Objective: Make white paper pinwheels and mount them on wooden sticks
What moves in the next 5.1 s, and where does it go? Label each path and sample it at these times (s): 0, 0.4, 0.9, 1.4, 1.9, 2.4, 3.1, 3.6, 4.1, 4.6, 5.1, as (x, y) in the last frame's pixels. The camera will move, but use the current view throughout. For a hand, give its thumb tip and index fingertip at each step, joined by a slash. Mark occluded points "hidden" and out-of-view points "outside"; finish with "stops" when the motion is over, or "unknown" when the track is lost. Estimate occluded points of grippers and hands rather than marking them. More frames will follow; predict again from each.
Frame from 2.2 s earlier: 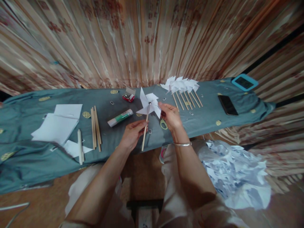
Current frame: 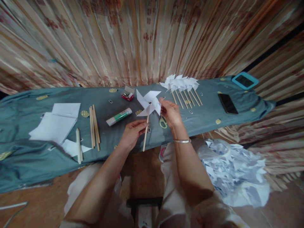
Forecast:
white paper pinwheel on a wooden stick: (150, 104) (148, 104) (147, 104) (145, 103) (144, 103) (141, 103) (152, 108) (149, 106) (146, 105) stops
left hand: (151, 123)/(148, 122) (149, 123)/(147, 122) (149, 122)/(146, 121) (149, 122)/(145, 120) (148, 121)/(144, 120) (144, 121)/(141, 120) (151, 126)/(149, 126) (150, 125)/(148, 124) (149, 124)/(146, 123) stops
right hand: (159, 98)/(160, 104) (155, 100)/(159, 106) (153, 100)/(158, 107) (150, 102)/(154, 108) (150, 101)/(152, 108) (159, 99)/(161, 109) (161, 99)/(162, 103) (157, 101)/(160, 105) (155, 102)/(158, 106) (154, 102)/(158, 107) (152, 103)/(157, 108)

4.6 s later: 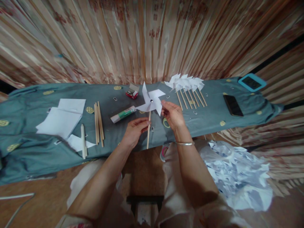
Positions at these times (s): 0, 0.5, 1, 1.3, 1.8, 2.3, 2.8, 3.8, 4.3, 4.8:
right hand: (160, 101)/(163, 106) (158, 102)/(162, 107) (157, 103)/(160, 108) (156, 103)/(159, 108) (155, 104)/(158, 108) (153, 104)/(155, 111) (164, 99)/(164, 101) (163, 98)/(164, 105) (161, 100)/(163, 108) (158, 101)/(161, 111)

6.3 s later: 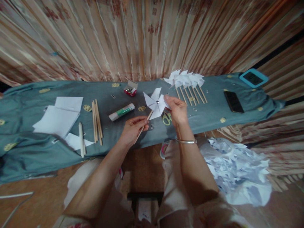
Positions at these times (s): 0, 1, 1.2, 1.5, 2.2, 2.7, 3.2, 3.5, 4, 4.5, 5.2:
right hand: (164, 96)/(164, 100) (165, 96)/(165, 101) (164, 95)/(164, 101) (163, 95)/(165, 104) (162, 98)/(164, 101) (163, 98)/(165, 98) (164, 96)/(166, 100) (164, 98)/(166, 101) (164, 98)/(165, 102) (157, 102)/(161, 101) (161, 100)/(162, 100)

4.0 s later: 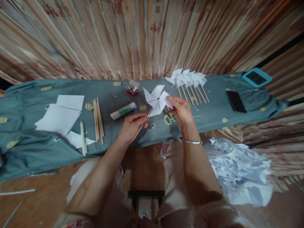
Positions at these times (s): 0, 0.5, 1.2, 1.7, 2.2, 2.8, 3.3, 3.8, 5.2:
white paper pinwheel on a wooden stick: (157, 101) (155, 98) (156, 98) (160, 101) (159, 100) (154, 96) (153, 95) (151, 95) (148, 94)
right hand: (166, 97)/(167, 101) (159, 101)/(163, 100) (163, 98)/(164, 99) (168, 96)/(165, 94) (166, 98)/(164, 95) (164, 100)/(166, 95) (158, 102)/(160, 98) (151, 105)/(155, 101) (149, 105)/(150, 109)

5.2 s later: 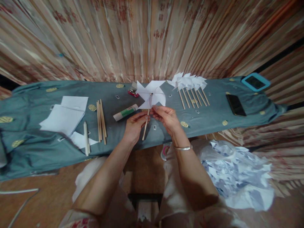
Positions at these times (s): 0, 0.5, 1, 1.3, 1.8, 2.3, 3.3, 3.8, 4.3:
white paper pinwheel on a wooden stick: (152, 96) (152, 95) (158, 101) (160, 102) (159, 102) (158, 102) (154, 104) (152, 109) (149, 111)
left hand: (151, 116)/(149, 113) (151, 115)/(147, 113) (155, 118)/(151, 117) (156, 119)/(152, 118) (155, 119)/(151, 118) (154, 120)/(149, 119) (147, 117)/(146, 116) (139, 111)/(141, 109) (150, 114)/(148, 112)
right hand: (153, 107)/(152, 111) (167, 107)/(167, 112) (166, 100)/(165, 101) (161, 102)/(161, 102) (161, 102)/(161, 101) (161, 99)/(158, 100) (154, 105)/(155, 101) (153, 110)/(154, 108) (150, 112)/(153, 111)

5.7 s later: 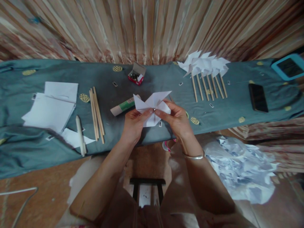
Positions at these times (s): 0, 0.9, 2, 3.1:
white paper pinwheel on a wooden stick: (153, 110) (153, 107) (155, 108) (161, 107)
right hand: (154, 112)/(157, 109) (160, 111)/(158, 107) (161, 112)/(161, 113) (165, 114)/(165, 116)

